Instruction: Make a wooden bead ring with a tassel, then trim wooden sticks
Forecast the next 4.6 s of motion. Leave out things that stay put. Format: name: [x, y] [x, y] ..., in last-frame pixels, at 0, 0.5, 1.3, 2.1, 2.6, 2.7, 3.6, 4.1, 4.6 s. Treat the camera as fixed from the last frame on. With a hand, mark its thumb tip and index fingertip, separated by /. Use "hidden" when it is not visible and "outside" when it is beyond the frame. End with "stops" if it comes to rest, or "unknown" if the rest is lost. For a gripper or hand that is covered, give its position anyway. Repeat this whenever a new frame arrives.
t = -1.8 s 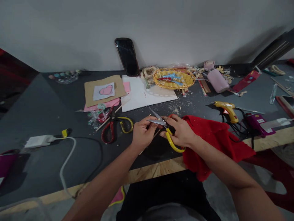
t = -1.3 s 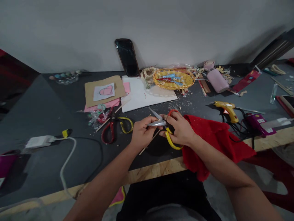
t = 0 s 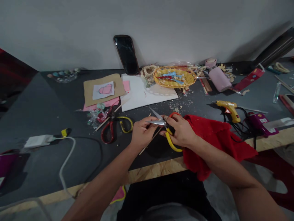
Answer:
scissors with yellow and red handles: [167, 125] [168, 128] [171, 120] [168, 121] [168, 121] [168, 121] [174, 115] stops
short wooden stick: hidden hidden hidden hidden hidden hidden [131, 136] [144, 118] [154, 121]
left hand: [159, 122]/[161, 125] [159, 122]/[161, 127] [156, 118]/[158, 119] [157, 119]/[158, 120] [158, 118]/[159, 121] [157, 118]/[158, 121] [142, 110]/[144, 108] [140, 125]/[143, 125] [155, 120]/[153, 120]
right hand: [159, 134]/[160, 118] [159, 138]/[158, 121] [163, 129]/[165, 112] [161, 131]/[163, 114] [164, 127]/[164, 112] [164, 127]/[164, 112] [167, 120]/[169, 109] stops

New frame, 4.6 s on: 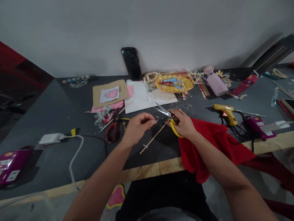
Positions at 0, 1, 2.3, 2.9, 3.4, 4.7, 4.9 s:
scissors with yellow and red handles: [173, 118] [168, 124] [171, 119] [172, 119] [169, 122] [168, 123] [166, 124]
short wooden stick: [154, 122] [148, 121] [148, 119] [147, 118] [151, 118] [151, 119] hidden
left hand: [155, 121]/[153, 121] [153, 122]/[144, 118] [151, 122]/[153, 120] [146, 120]/[146, 122] [151, 118]/[154, 117] [152, 119]/[154, 119] [154, 120]/[155, 121]
right hand: [165, 123]/[167, 113] [163, 129]/[163, 117] [165, 123]/[167, 114] [165, 123]/[167, 115] [163, 127]/[164, 116] [160, 130]/[163, 116] [159, 132]/[161, 117]

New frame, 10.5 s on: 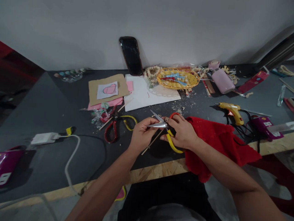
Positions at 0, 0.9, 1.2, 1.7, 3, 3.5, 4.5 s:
left hand: [159, 126]/[160, 126] [159, 131]/[160, 131] [161, 126]/[160, 127] [160, 127]/[160, 129] stops
right hand: [160, 137]/[162, 118] [161, 138]/[161, 120] [161, 136]/[162, 120] [160, 138]/[162, 120] [160, 137]/[161, 121] [160, 139]/[161, 124] [161, 137]/[162, 120]

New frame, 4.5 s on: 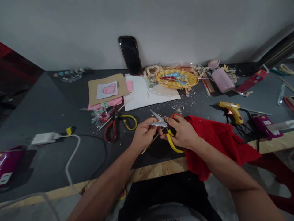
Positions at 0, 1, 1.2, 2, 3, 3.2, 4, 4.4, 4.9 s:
scissors with yellow and red handles: [168, 126] [177, 118] [176, 119] [174, 119] [169, 124] [168, 124] [171, 122] stops
left hand: [162, 122]/[160, 130] [157, 122]/[159, 121] [155, 118]/[155, 117] [151, 116]/[153, 116] [158, 124]/[153, 126] [157, 124]/[154, 126] [158, 119]/[157, 121] stops
right hand: [161, 136]/[162, 119] [170, 122]/[173, 109] [172, 122]/[173, 110] [171, 123]/[171, 110] [163, 130]/[163, 114] [163, 131]/[163, 116] [166, 129]/[167, 114] stops

